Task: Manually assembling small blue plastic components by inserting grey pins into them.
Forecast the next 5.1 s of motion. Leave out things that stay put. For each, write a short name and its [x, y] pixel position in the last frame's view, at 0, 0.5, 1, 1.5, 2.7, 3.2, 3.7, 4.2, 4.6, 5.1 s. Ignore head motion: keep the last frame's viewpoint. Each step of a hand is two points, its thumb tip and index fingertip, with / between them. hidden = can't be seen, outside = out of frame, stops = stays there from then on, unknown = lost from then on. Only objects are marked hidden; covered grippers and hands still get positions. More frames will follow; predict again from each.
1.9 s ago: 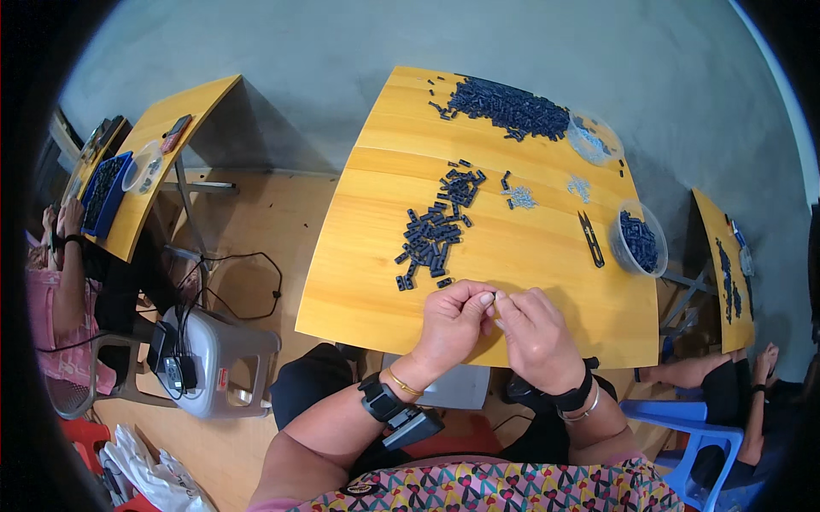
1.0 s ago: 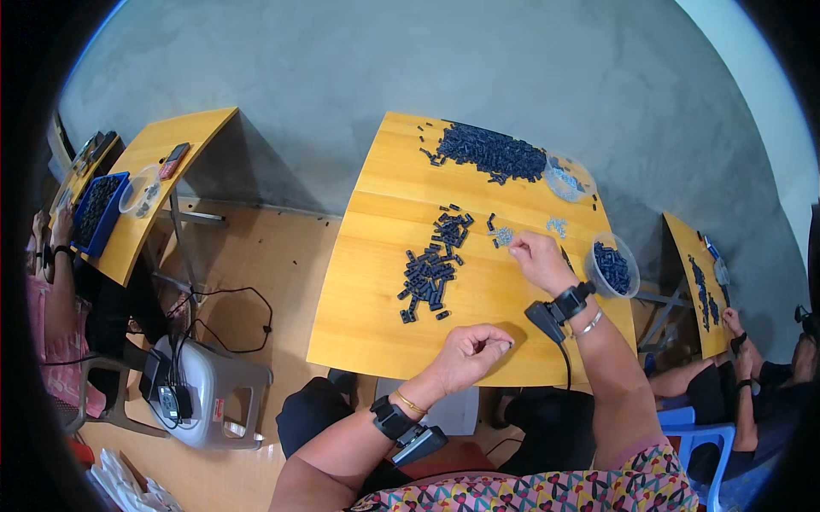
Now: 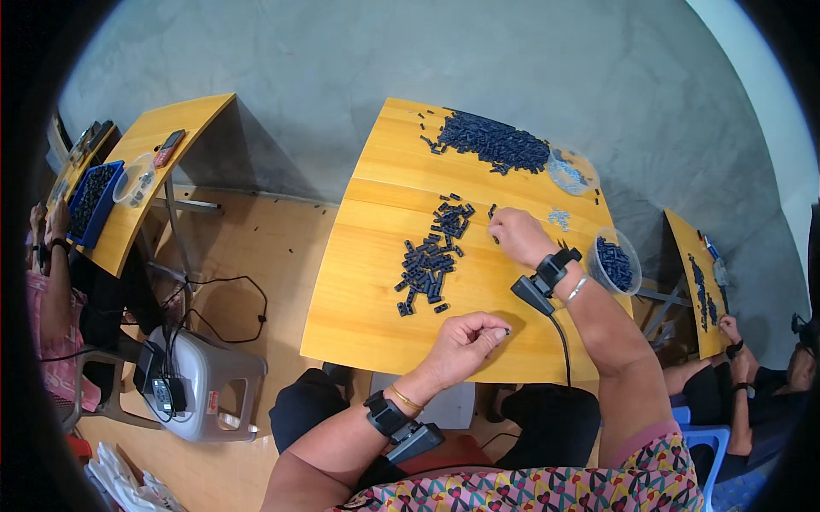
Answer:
small blue plastic housing: [507, 332] [507, 330] [491, 313] [485, 316] [491, 326] [493, 328] [487, 317] [491, 323] [492, 326] [487, 320]
small blue plastic insert: [496, 241] [504, 259] [513, 284] [506, 315] [502, 327] [500, 322] [499, 317] [500, 323] stops
left hand: [500, 333]/[508, 333] [499, 333]/[506, 332] [486, 318]/[494, 314] [478, 317]/[487, 314] [483, 328]/[491, 324] [483, 330]/[492, 329] [480, 322]/[487, 317] [482, 323]/[487, 319] [485, 327]/[490, 325] [477, 320]/[486, 313]
right hand: [495, 231]/[499, 230] [481, 247]/[486, 241] [516, 288]/[516, 283] [510, 316]/[508, 312] [502, 330]/[504, 327] [511, 335]/[505, 336] [506, 318]/[502, 319] [499, 326]/[498, 330] stops

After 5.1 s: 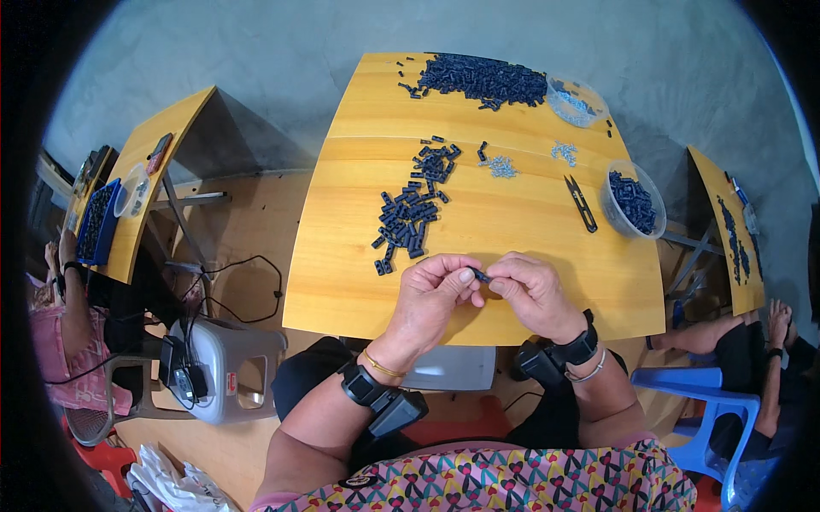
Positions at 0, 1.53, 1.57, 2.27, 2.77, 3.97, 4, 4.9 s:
small blue plastic housing: [478, 274] [497, 294] [497, 294] hidden hidden hidden hidden [489, 364]
small blue plastic insert: [486, 279] hidden hidden hidden hidden hidden hidden [500, 364]
left hand: [466, 274]/[477, 266] [491, 301]/[497, 292] [491, 300]/[496, 292] [492, 295]/[486, 295] [483, 291]/[485, 292] [485, 292]/[488, 293] [485, 291]/[487, 292] [467, 361]/[486, 352]
right hand: [492, 283]/[491, 280] [510, 293]/[518, 293] [508, 293]/[516, 293] [499, 290]/[506, 293] [500, 288]/[496, 287] [501, 295]/[498, 296] [500, 294]/[498, 295] [505, 374]/[508, 366]

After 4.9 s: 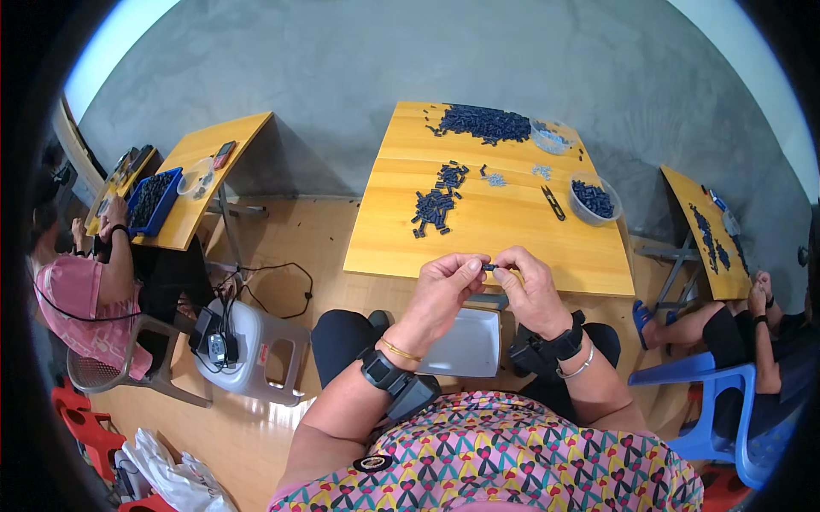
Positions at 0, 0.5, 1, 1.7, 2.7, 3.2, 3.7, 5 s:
black thread snips: [553, 202] [553, 202] [553, 202] [553, 202] [553, 202] [553, 202] [550, 198] [516, 289]
small blue plastic housing: [487, 268] [492, 274] [491, 274] [492, 279] [489, 274] [483, 269] [463, 257] [475, 265]
small blue plastic insert: [493, 268] [499, 271] [496, 271] hidden [496, 271] [485, 266] [467, 255] [476, 262]
left hand: [473, 263]/[484, 262] [477, 273]/[484, 277] [477, 272]/[485, 275] [480, 281]/[486, 282] [475, 274]/[485, 275] [473, 272]/[480, 272] [455, 260]/[467, 256] [469, 275]/[478, 268]
right hand: [497, 274]/[498, 268] [505, 277]/[503, 270] [500, 276]/[503, 273] [497, 283]/[503, 280] [498, 276]/[499, 270] [522, 241]/[522, 237] [552, 215]/[556, 208] [510, 304]/[501, 274]

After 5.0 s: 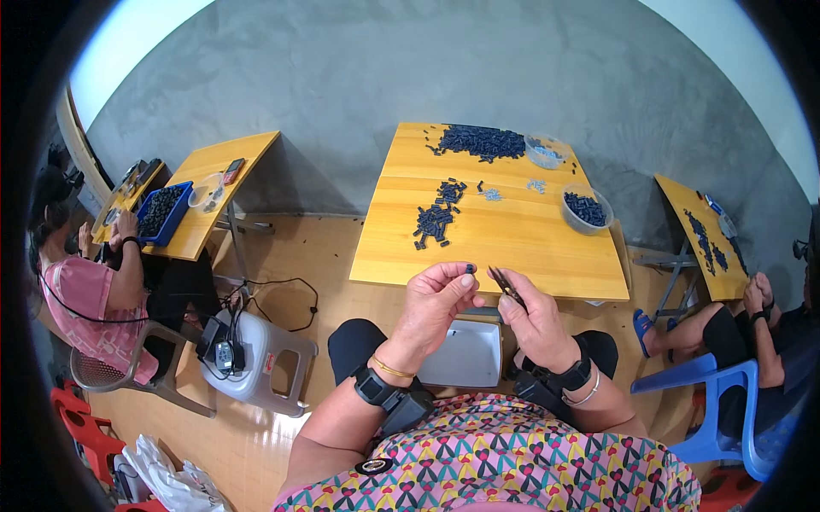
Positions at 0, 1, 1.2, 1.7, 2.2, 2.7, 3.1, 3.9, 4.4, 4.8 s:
black thread snips: [509, 291] [489, 286] [488, 286] [481, 287] hidden hidden hidden hidden hidden [520, 231]
left hand: [464, 279]/[473, 272] [465, 284]/[472, 273] [462, 282]/[470, 275] [467, 288]/[472, 275] [469, 289]/[471, 274] [472, 293]/[478, 286] [468, 289]/[471, 282] [473, 289]/[476, 287] [461, 283]/[474, 282] [448, 276]/[461, 268]
right hand: [503, 304]/[494, 277] [502, 306]/[486, 276] [504, 307]/[487, 274] [505, 308]/[484, 277] [501, 305]/[484, 270] [502, 309]/[483, 275] [497, 307]/[485, 276] [509, 314]/[482, 283] [508, 306]/[486, 276] [525, 248]/[523, 226]

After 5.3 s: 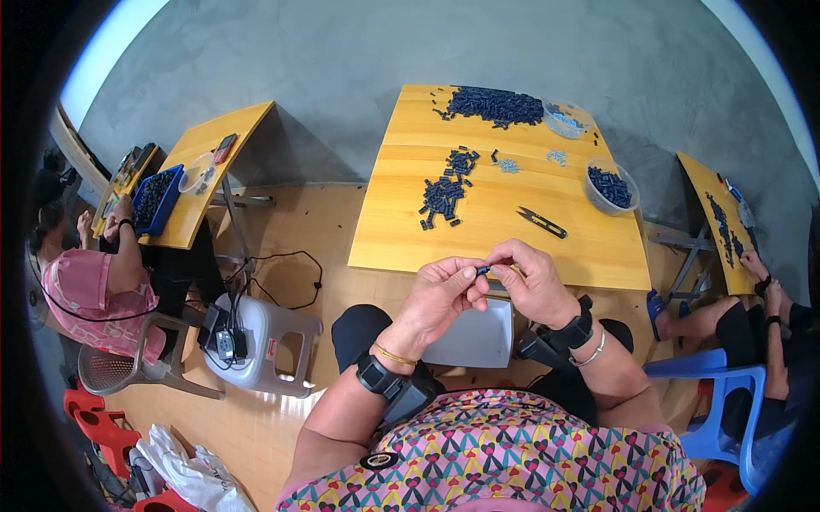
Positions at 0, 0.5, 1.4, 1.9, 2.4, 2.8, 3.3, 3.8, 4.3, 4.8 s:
small blue plastic housing: [455, 223] [455, 223] [455, 223] [455, 223] [455, 223] [455, 223] [455, 223] [455, 224] [460, 233] [476, 243]
left hand: [469, 270]/[485, 269] [484, 259]/[484, 257] [482, 265]/[483, 264] [496, 260]/[494, 261] [436, 240]/[435, 236] [442, 239]/[442, 237] [454, 256]/[448, 258] [457, 259]/[450, 260] [452, 243]/[450, 237] [474, 253]/[481, 244]
right hand: [495, 269]/[494, 262] [500, 258]/[500, 258] [492, 265]/[493, 265] [555, 236]/[549, 228] [554, 172]/[554, 166] [531, 173]/[530, 169] [506, 196]/[508, 195] [466, 227]/[462, 222] [475, 232]/[473, 228] [499, 245]/[497, 238]

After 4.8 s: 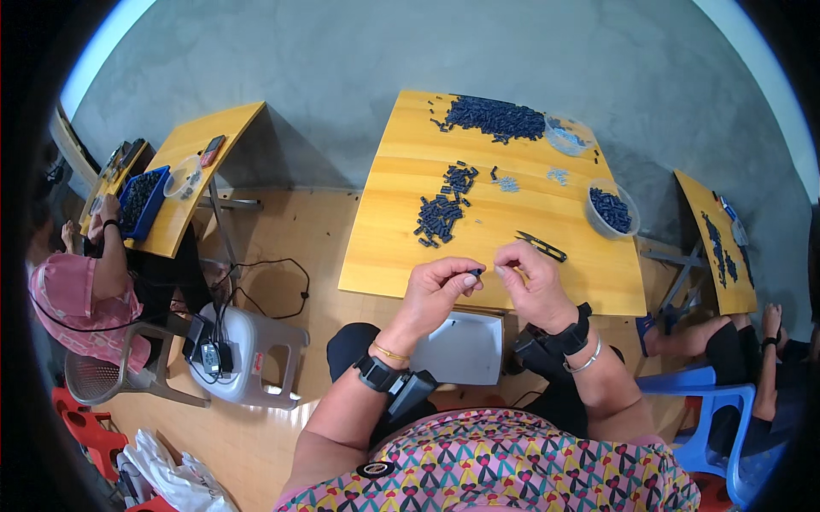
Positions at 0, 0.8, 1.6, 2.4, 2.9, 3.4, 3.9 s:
black thread snips: [542, 246] [542, 246] [546, 223] hidden hidden [551, 221] [551, 221]
small blue plastic housing: [474, 273] [487, 288] [472, 271] stops
left hand: [471, 281]/[479, 272] [483, 297]/[486, 287] [468, 279]/[470, 273] stops
right hand: [498, 275]/[497, 268] [499, 292]/[501, 288] [555, 229]/[554, 226] [512, 195]/[511, 190] [486, 198]/[485, 197] [482, 202]/[480, 197] [486, 223]/[485, 219]

